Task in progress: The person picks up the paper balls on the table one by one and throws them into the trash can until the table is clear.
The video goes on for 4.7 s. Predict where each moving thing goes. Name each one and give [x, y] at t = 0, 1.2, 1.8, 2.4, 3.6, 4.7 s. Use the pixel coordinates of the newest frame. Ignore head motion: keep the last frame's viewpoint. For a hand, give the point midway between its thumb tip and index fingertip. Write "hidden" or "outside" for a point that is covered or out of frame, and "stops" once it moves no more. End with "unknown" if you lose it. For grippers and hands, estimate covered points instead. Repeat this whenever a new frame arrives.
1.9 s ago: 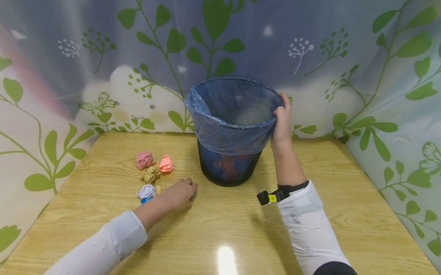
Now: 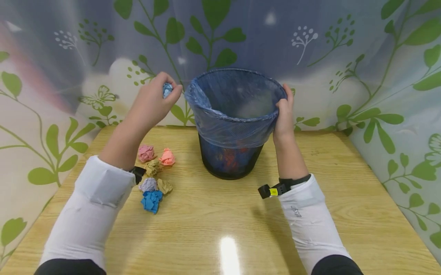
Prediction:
light blue paper ball: [167, 90] [226, 77] hidden hidden hidden hidden
left hand: [181, 92] [236, 85] [236, 65] [212, 72] [169, 139] [171, 194]

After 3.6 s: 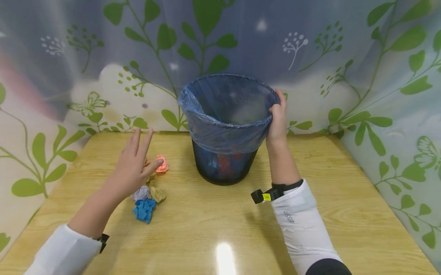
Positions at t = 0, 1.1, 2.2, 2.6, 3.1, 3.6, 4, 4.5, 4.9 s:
bright blue paper ball: [144, 210] [144, 210] [155, 200] [158, 195] [160, 199] [162, 197] [160, 192] [158, 178] [155, 164]
tan paper ball: [158, 194] [158, 194] [164, 187] [165, 185] [173, 186] stops
left hand: [161, 145] [164, 201] [169, 192] [167, 189] [170, 196] [173, 195] [170, 190] [168, 176] [165, 162]

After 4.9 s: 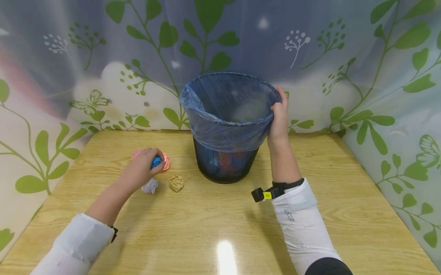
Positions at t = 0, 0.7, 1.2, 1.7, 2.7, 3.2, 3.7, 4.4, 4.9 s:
bright blue paper ball: [156, 162] [150, 130] [157, 99] [180, 82] [228, 91] [231, 94] hidden hidden hidden
left hand: [166, 161] [164, 129] [172, 101] [193, 83] [238, 93] [243, 95] [240, 81] [213, 82] [178, 93]

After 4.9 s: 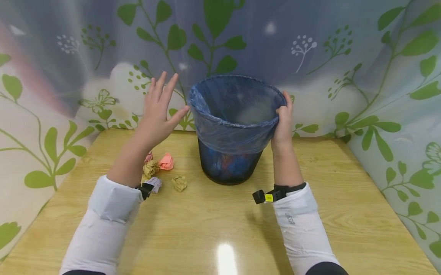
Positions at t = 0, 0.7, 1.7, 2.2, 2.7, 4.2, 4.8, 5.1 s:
pink paper ball: [148, 157] [148, 157] [148, 157] [148, 157] [151, 154] [150, 153] [145, 151] [144, 150]
left hand: [185, 94] [158, 121] [149, 138] [153, 143] [159, 149] [156, 155] [152, 151] [152, 150]

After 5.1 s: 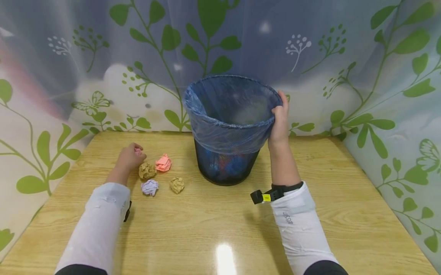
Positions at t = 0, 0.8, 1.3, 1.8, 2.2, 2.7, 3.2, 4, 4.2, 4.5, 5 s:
pink paper ball: [138, 152] [134, 145] [139, 134] [145, 120] [144, 100] [157, 84] [187, 84] [224, 92] [228, 97] [230, 97] [231, 100]
left hand: [148, 152] [144, 145] [148, 134] [153, 118] [154, 99] [169, 82] [197, 82] [233, 95] [237, 100] [239, 96] [242, 87]

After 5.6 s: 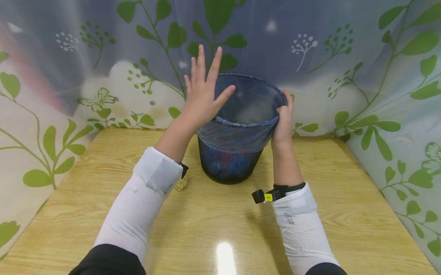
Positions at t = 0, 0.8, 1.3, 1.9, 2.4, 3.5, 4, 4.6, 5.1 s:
coral orange paper ball: [168, 160] [168, 160] [168, 160] [168, 160] [168, 160] [174, 161] [177, 161] stops
left hand: [228, 72] [195, 87] [178, 112] [170, 135] [177, 150] [182, 161] [184, 164] [182, 166] [180, 165]

